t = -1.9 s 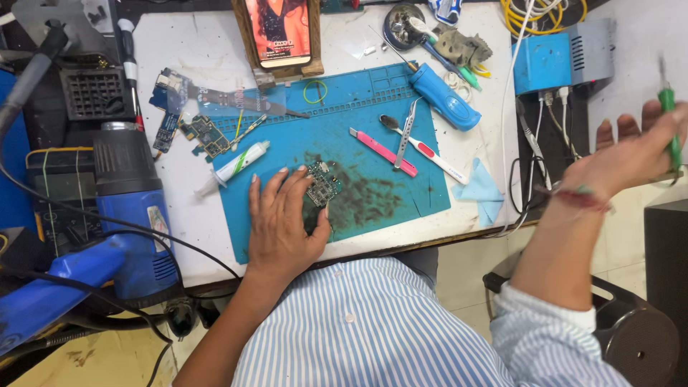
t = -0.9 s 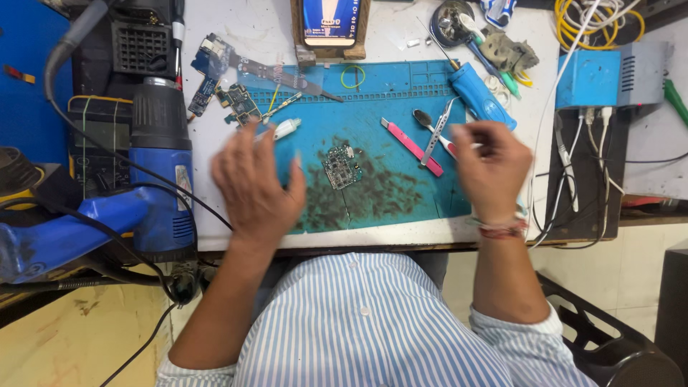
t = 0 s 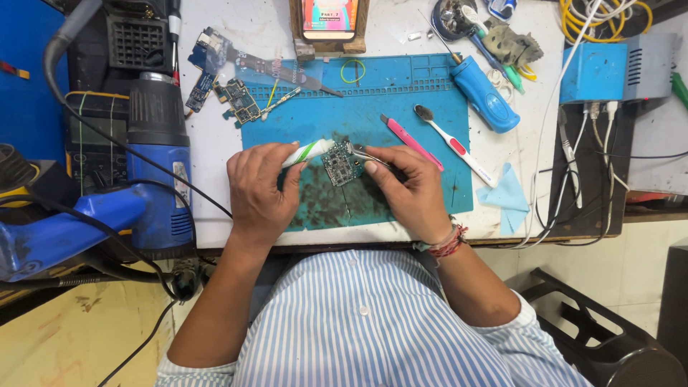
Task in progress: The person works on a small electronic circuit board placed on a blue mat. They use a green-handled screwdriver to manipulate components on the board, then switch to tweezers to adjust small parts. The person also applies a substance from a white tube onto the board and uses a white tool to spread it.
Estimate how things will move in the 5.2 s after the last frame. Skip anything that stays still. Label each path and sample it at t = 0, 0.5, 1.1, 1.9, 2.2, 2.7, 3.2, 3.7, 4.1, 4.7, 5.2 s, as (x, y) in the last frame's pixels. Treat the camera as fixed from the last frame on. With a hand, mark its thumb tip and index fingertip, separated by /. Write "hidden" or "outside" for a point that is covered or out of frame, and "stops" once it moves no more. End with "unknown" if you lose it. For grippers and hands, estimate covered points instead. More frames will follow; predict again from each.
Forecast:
green-handled soldering iron: (681, 90) (681, 90) (681, 90) (681, 90) (681, 90) (681, 90) (681, 90) (681, 90) (681, 90) (519, 154) (392, 204)
white and green flux syringe: (296, 157) (297, 158) (264, 141) (253, 140) stops
perforated metal tweezers: (382, 162) (375, 163) (393, 166) (402, 185) (402, 187) (383, 190) (377, 193) (405, 182) (418, 131) stops
left hand: (302, 164)/(294, 146) (304, 165)/(297, 146) (280, 152)/(260, 131) (336, 194)/(336, 176) stops
right hand: (371, 167)/(369, 151) (359, 167)/(357, 154) (381, 166)/(383, 159) (382, 189)/(384, 167) (385, 183)/(387, 174) (366, 187)/(367, 175) (363, 188)/(363, 180) (387, 171)/(393, 154) (671, 121)/(644, 115) (677, 149)/(670, 147) (394, 208)/(395, 196)

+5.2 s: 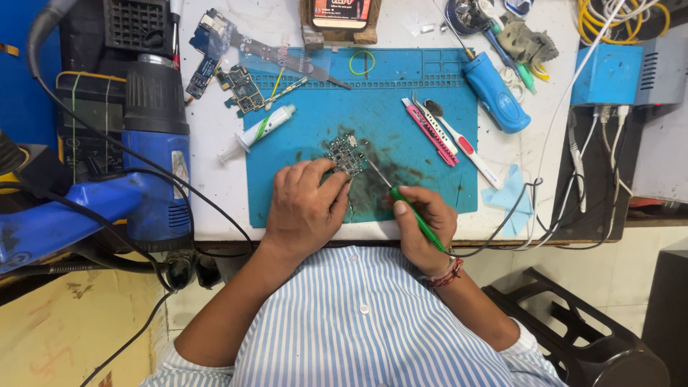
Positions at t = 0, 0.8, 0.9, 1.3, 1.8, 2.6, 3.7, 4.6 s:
right hand: (402, 205)/(404, 193) (389, 201)/(394, 195) stops

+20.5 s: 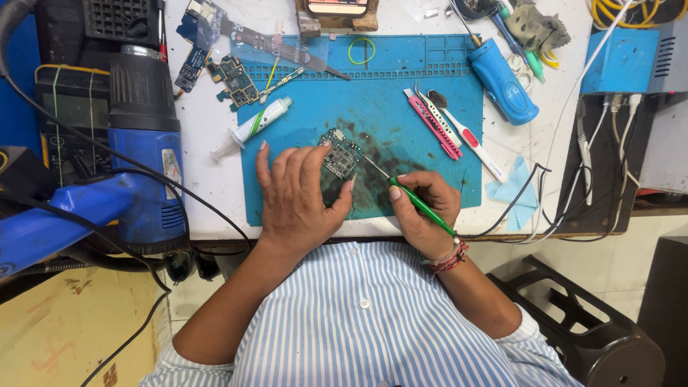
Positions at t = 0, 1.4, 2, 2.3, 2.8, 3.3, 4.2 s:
left hand: (346, 183)/(325, 144) (346, 187)/(340, 161) stops

